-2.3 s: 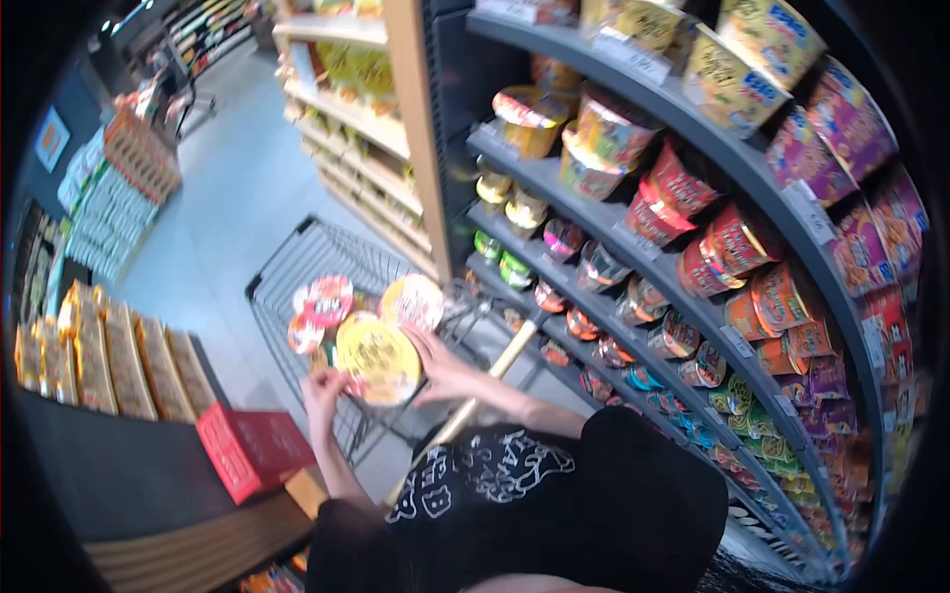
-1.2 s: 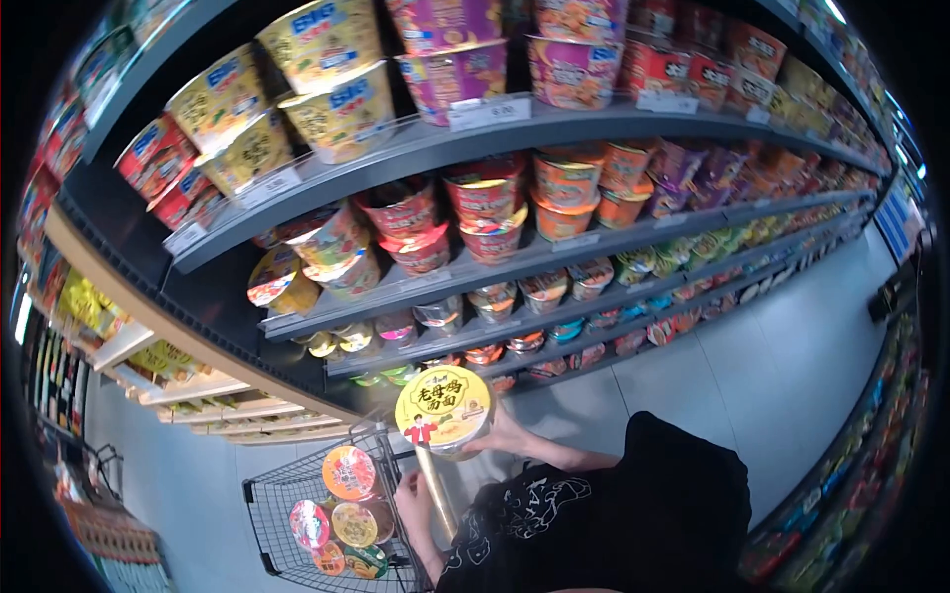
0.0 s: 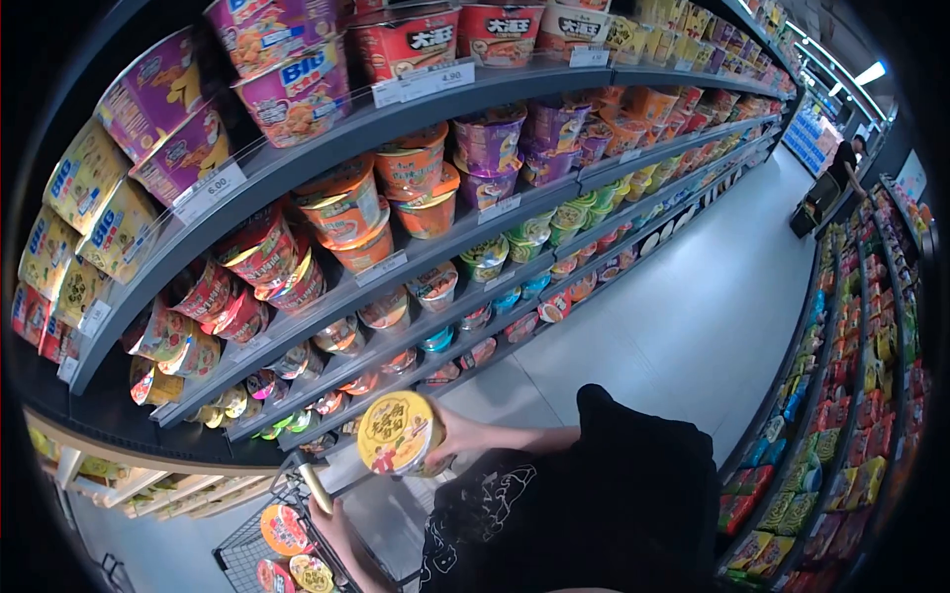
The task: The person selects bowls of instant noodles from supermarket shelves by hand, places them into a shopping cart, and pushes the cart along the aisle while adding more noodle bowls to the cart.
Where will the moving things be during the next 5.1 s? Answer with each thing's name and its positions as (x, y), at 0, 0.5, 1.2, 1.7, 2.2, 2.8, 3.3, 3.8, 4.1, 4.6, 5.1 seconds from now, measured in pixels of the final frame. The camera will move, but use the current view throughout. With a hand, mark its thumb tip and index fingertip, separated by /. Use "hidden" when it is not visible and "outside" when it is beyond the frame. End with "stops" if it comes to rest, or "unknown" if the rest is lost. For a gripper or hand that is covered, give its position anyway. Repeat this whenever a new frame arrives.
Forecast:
wire shopping cart: (289, 546) (344, 560) (392, 536) (441, 507) (460, 486) (459, 495) (455, 494) (461, 496) (456, 495) (447, 485) (447, 485)
yellow chicken noodle bowl: (398, 433) (554, 311) (674, 222) (698, 53) (654, 1) outside (625, 0) stops
yellow chicken noodle bowl: (312, 574) (312, 574) (312, 574) (312, 574) (312, 574) (312, 574) (312, 574) (312, 574) (312, 574) (444, 493) (505, 474)
left hand: (337, 503)/(318, 493) (390, 488)/(372, 486) (463, 445)/(443, 454) (515, 411)/(509, 419) (541, 383)/(537, 389) (540, 383)/(537, 389) (533, 393)/(527, 397) (542, 392)/(526, 392) (454, 519)/(453, 522) (453, 499)/(455, 500) (498, 524)/(510, 523)
right hand: (427, 461)/(410, 394) (573, 367)/(576, 285) (673, 267)/(697, 201) (714, 64)/(704, 44) outside outside (607, 21)/outside (584, 241)/(574, 229) (543, 426)/(531, 430) (539, 419)/(528, 419) (548, 452)/(489, 418)

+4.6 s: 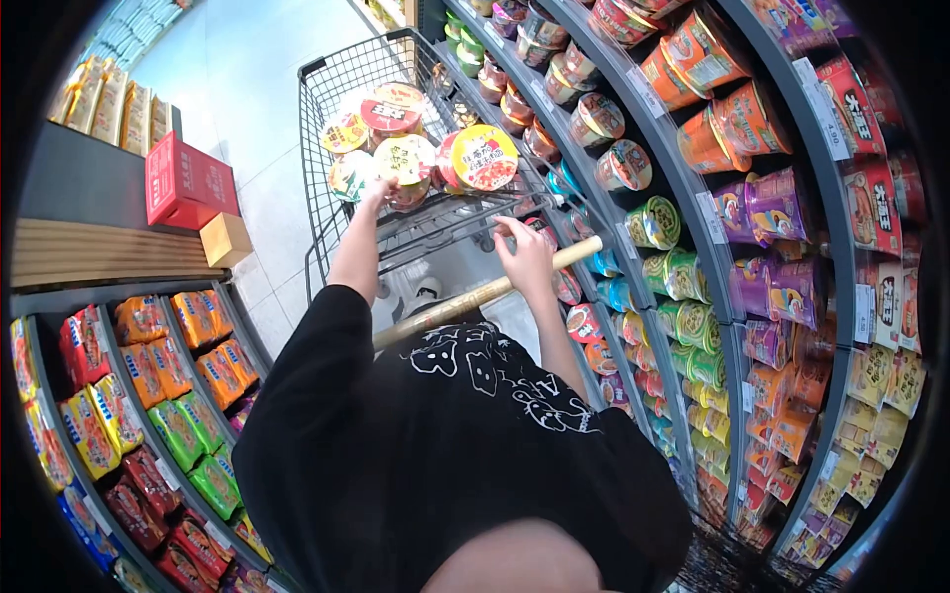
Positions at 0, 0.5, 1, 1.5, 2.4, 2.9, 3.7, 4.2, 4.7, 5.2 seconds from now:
wire shopping cart: (404, 166) (404, 166) (404, 166) (404, 166) (404, 166) (404, 166) (404, 166) (423, 187) (425, 176) (412, 165)
yellow chicken noodle bowl: (404, 168) (446, 167) (466, 181) (477, 188) (825, 548) (847, 510) hidden hidden hidden hidden
left hand: (397, 176)/(395, 179) (383, 163)/(381, 179) (427, 176)/(444, 172) (429, 178)/(434, 164) (523, 249)/(530, 233) (513, 247)/(523, 235) (533, 249)/(533, 239) (515, 239)/(503, 239) (491, 187)/(473, 186) (474, 174)/(455, 183)
right hand: (500, 236)/(501, 222) (468, 223)/(519, 151) (475, 219)/(519, 181) (486, 226)/(532, 188) (826, 536)/(820, 560) (847, 498)/(840, 529) (762, 420)/(773, 423) (551, 271)/(547, 263) stops

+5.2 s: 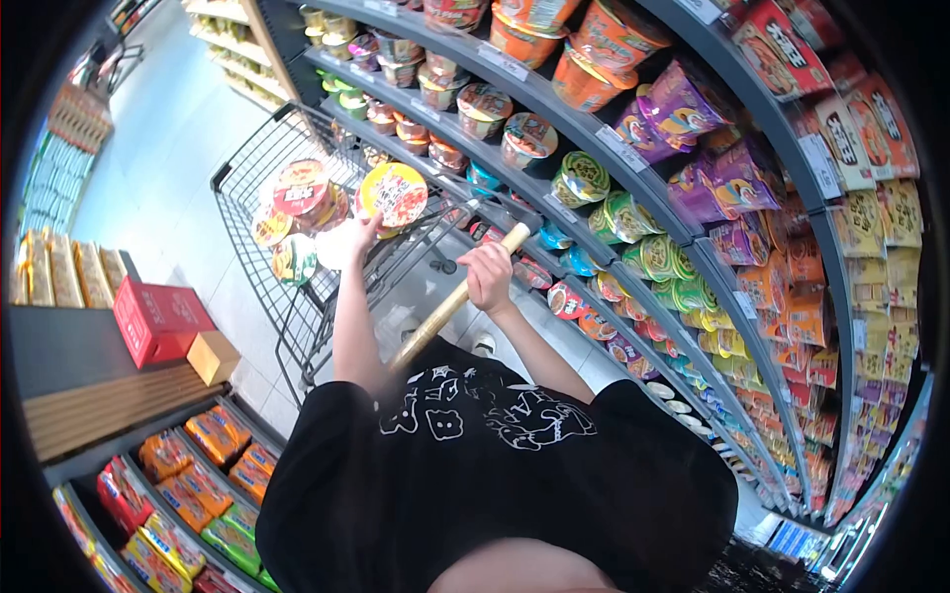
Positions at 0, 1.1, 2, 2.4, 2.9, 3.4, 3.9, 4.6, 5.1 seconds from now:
orange noodle bowl with yellow-orange lid: (392, 196) (382, 190) (320, 277) (315, 285) (317, 288) (318, 289) (303, 282) stops
noodle bowl with orange-and-white picture lid: (337, 245) (337, 245) (337, 245) (337, 245) (337, 245) (337, 245) (348, 247) (345, 236) (364, 180)
red-lidded noodle bowl: hidden (388, 230) (388, 206) (389, 207) (393, 207) (395, 207) (394, 206) (389, 203) (387, 201)
left hand: (381, 214)/(371, 229) (351, 205)/(360, 206) (304, 286)/(311, 295) (298, 301)/(307, 309) (303, 297)/(306, 304) (311, 292)/(324, 312) (362, 255)/(365, 263) (336, 243)/(341, 243) (345, 216)/(352, 230)
right hand: (471, 270)/(466, 263) (410, 206)/(423, 179) (407, 234)/(414, 218) (407, 233)/(415, 218) (410, 233)/(417, 218) (414, 233)/(418, 217) (408, 249)/(408, 233) (400, 241)/(401, 224) (372, 231)/(383, 167)

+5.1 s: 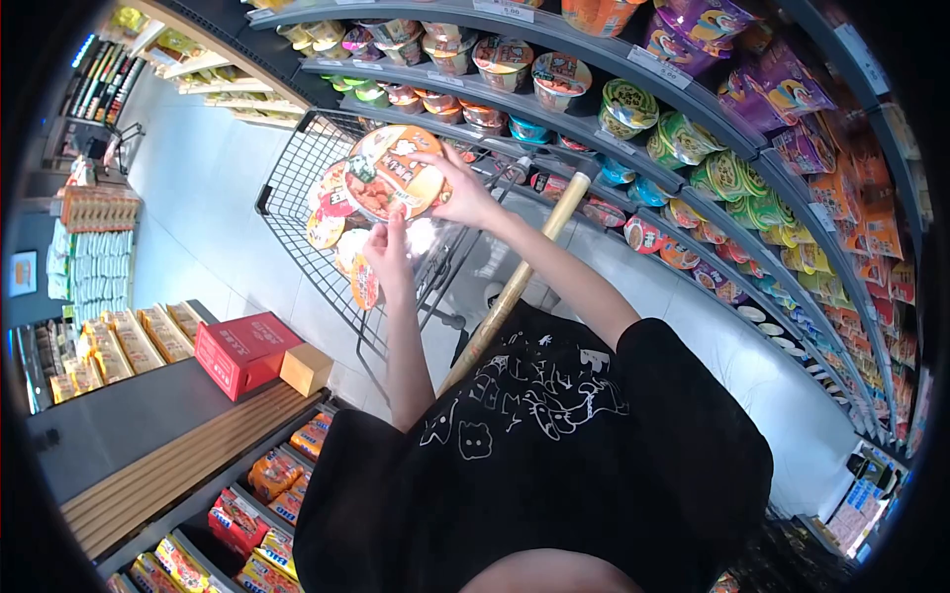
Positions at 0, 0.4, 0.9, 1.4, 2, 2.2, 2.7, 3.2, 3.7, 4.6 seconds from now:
wire shopping cart: (378, 237) (378, 237) (378, 237) (378, 237) (378, 237) (378, 237) (378, 237) (378, 237) (374, 207) (357, 196)
noodle bowl with orange-and-white picture lid: (396, 172) (497, 86) (560, 75) stops
noodle bowl with orange-and-white picture lid: (420, 237) (420, 237) (420, 237) (420, 237) (420, 237) (413, 239) (410, 231) (404, 226) (367, 215) (388, 109)
left hand: (391, 212)/(403, 223) (507, 228)/(497, 210) (517, 267)/(507, 245) (520, 266)/(521, 247) (402, 232)/(412, 231) (414, 247)/(418, 241) (416, 239)/(417, 245) (408, 238)/(405, 241) (369, 237)/(372, 231) (371, 195)/(375, 193)
right hand: (424, 219)/(413, 153) (493, 113)/(517, 80) (558, 70)/(589, 59) (553, 70)/(574, 65) (518, 215)/(510, 200) (521, 211)/(513, 204) (514, 207)/(504, 201) (511, 193)/(501, 190) (493, 192)/(488, 176) (391, 144)/(410, 91)

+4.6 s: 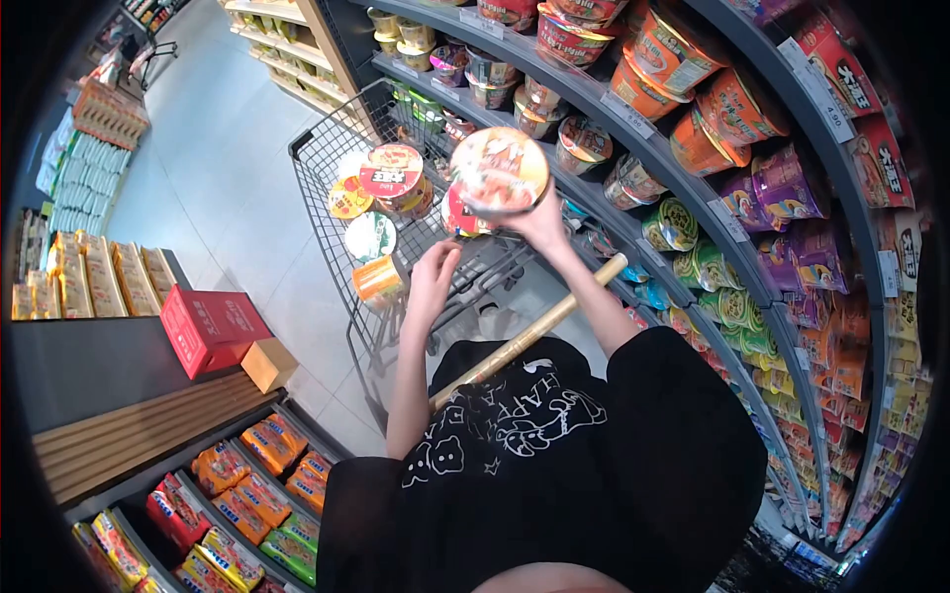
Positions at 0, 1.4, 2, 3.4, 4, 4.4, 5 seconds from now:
wire shopping cart: (408, 230) (411, 246) (398, 261) (393, 245) (387, 236) (385, 233) (348, 206)
noodle bowl with orange-and-white picture lid: (500, 172) (542, 100) stops
red-lidded noodle bowl: (465, 216) (468, 208) (457, 224) (354, 260) stops
yellow BIG noodle bowl: hidden hidden hidden (465, 227) (447, 225) (438, 215) (391, 204)
left hand: (455, 255)/(455, 251) (465, 289)/(460, 282) (460, 305)/(453, 298) (456, 314)/(448, 305) (451, 314)/(443, 305) (423, 304)/(411, 295) (410, 240)/(344, 206)
right hand: (494, 212)/(526, 163) (487, 170)/(507, 166) (476, 223)/(490, 220) (483, 224)/(494, 223) (466, 232)/(479, 229) (455, 213)/(460, 209) (417, 173)/(425, 169)

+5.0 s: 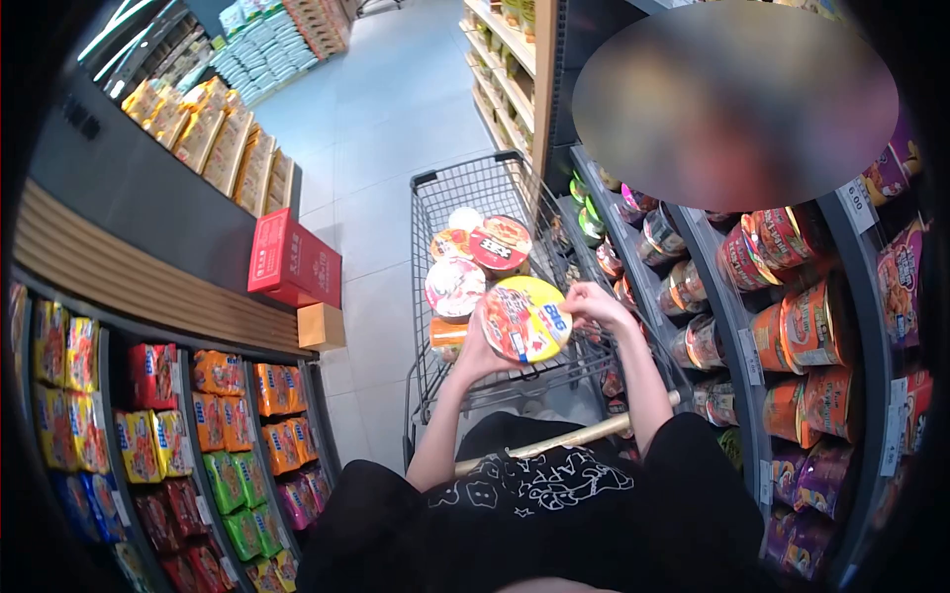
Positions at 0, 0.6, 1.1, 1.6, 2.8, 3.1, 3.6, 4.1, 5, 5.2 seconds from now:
wire shopping cart: (490, 296) (490, 296) (436, 177) (424, 174) (441, 203) (446, 223) (455, 260) (458, 283) stops
yellow BIG noodle bowl: (525, 319) (508, 184) (606, 28) (657, 54) hidden hidden hidden hidden hidden hidden
small pink noodle cup: hidden hidden (492, 223) (492, 223) (492, 223) (492, 223) (503, 275) (511, 295) (644, 180) (647, 180)
left hand: (521, 359)/(486, 295) (489, 241)/(482, 224) (489, 219)/(495, 222) (478, 203)/(484, 207) (479, 235)/(481, 246) (483, 263)/(483, 271) (489, 323)/(494, 321) unknown
right hand: (562, 306)/(569, 306) (504, 204)/(543, 172) (587, 37)/(648, 33) (634, 51)/(684, 63) (462, 234)/(474, 233) (476, 254)/(488, 248) (480, 287)/(501, 257) (503, 311)/(504, 277) (618, 176)/(650, 174) (629, 171)/(659, 160)

